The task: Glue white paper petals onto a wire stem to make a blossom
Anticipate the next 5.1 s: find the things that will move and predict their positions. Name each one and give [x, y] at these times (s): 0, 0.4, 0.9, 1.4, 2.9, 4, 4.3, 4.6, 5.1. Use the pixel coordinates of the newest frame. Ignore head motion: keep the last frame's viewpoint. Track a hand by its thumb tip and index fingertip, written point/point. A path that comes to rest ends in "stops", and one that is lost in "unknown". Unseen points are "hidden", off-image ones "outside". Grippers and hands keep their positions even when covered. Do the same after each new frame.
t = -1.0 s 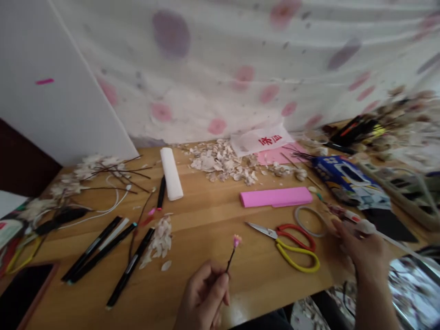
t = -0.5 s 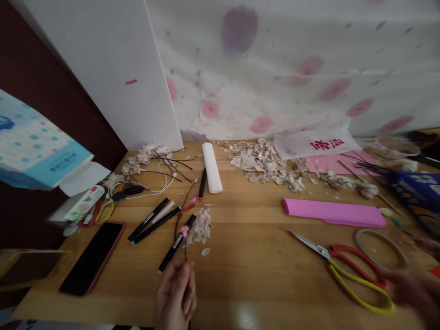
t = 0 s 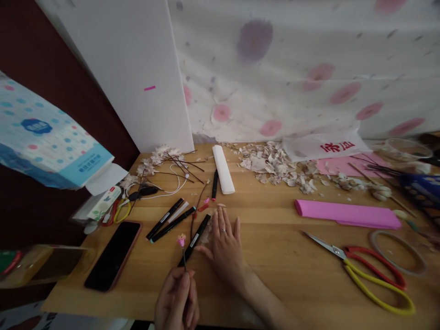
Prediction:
wire stem with pink flower center: [184, 260] [185, 251] [183, 251] [188, 245] [225, 233] [221, 241] [228, 243] [222, 240] [218, 242]
small pile of white petals: [208, 233] [233, 234] [244, 236] [243, 234] [253, 237] stops
left hand: [189, 267]/[193, 277] [188, 258]/[192, 264] [185, 258]/[189, 268] [191, 251]/[194, 258] [229, 238]/[227, 238] [229, 246]/[225, 251] [232, 251]/[231, 255] [228, 247]/[229, 252] [222, 249]/[224, 255]
right hand: [194, 241]/[212, 212] [214, 259]/[231, 224] [210, 285]/[220, 242] [231, 272]/[227, 244] [278, 276]/[274, 250] [256, 284]/[252, 264] [243, 276]/[240, 257] [251, 277]/[249, 260] [249, 279]/[248, 266]

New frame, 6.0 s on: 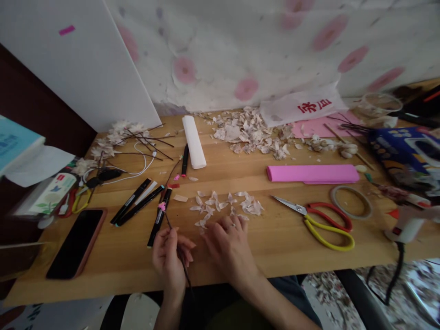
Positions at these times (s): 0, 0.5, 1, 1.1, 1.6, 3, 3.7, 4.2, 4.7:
wire stem with pink flower center: [169, 224] [177, 229] [189, 232] [192, 234] [202, 221] [208, 220] [206, 221] stops
left hand: [175, 228]/[175, 233] [184, 233]/[182, 239] [195, 246]/[194, 246] [197, 249]/[197, 250] [205, 236]/[207, 238] [211, 233]/[214, 235] [209, 234]/[213, 235] stops
right hand: [206, 234]/[206, 233] [235, 236]/[231, 234] [240, 246]/[235, 244] [236, 246]/[233, 247] [266, 231]/[263, 227] [271, 228]/[262, 225] [281, 229]/[273, 226] [269, 208]/[268, 211] [276, 207]/[275, 210]

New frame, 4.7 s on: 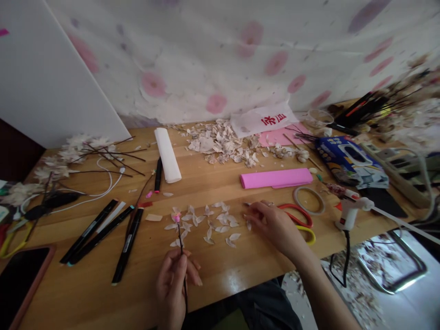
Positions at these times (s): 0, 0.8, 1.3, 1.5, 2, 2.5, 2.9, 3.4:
wire stem with pink flower center: [180, 239] [180, 239] [180, 239] [180, 239] [180, 238] [172, 236] [208, 237] [201, 247]
single white petal: hidden hidden [248, 218] [248, 219] [250, 220] [255, 215] [232, 248] [228, 278]
left hand: [183, 255]/[187, 256] [184, 255]/[187, 256] [184, 254]/[187, 255] [185, 255]/[187, 255] [183, 256]/[187, 256] [183, 249]/[186, 252] [233, 248]/[217, 245] [229, 269]/[215, 268]
right hand: [250, 214]/[250, 216] [251, 216]/[249, 219] [251, 211]/[249, 216] [255, 210]/[254, 214] [257, 218]/[255, 223] [254, 215]/[254, 219] [227, 257]/[229, 260] [223, 282]/[233, 288]

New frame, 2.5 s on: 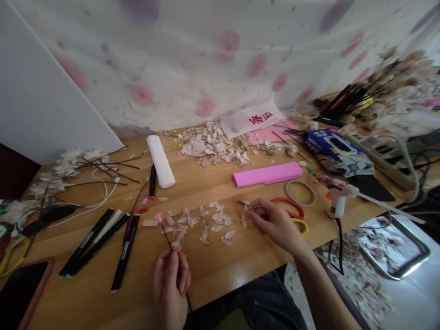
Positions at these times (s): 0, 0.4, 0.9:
wire stem with pink flower center: [166, 237] [200, 235] [194, 246]
single white petal: [246, 211] [224, 244] [222, 273]
left hand: [178, 249]/[181, 253] [223, 243]/[209, 242] [220, 264]/[209, 264]
right hand: [244, 211]/[247, 215] [218, 252]/[223, 256] [216, 277]/[228, 282]

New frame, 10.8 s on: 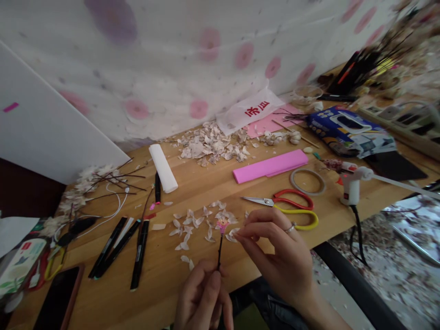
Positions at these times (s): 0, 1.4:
wire stem with pink flower center: [220, 254] [204, 243]
left hand: [215, 266]/[225, 279] [207, 256]/[214, 261]
right hand: [243, 229]/[240, 237] [271, 242]/[257, 244]

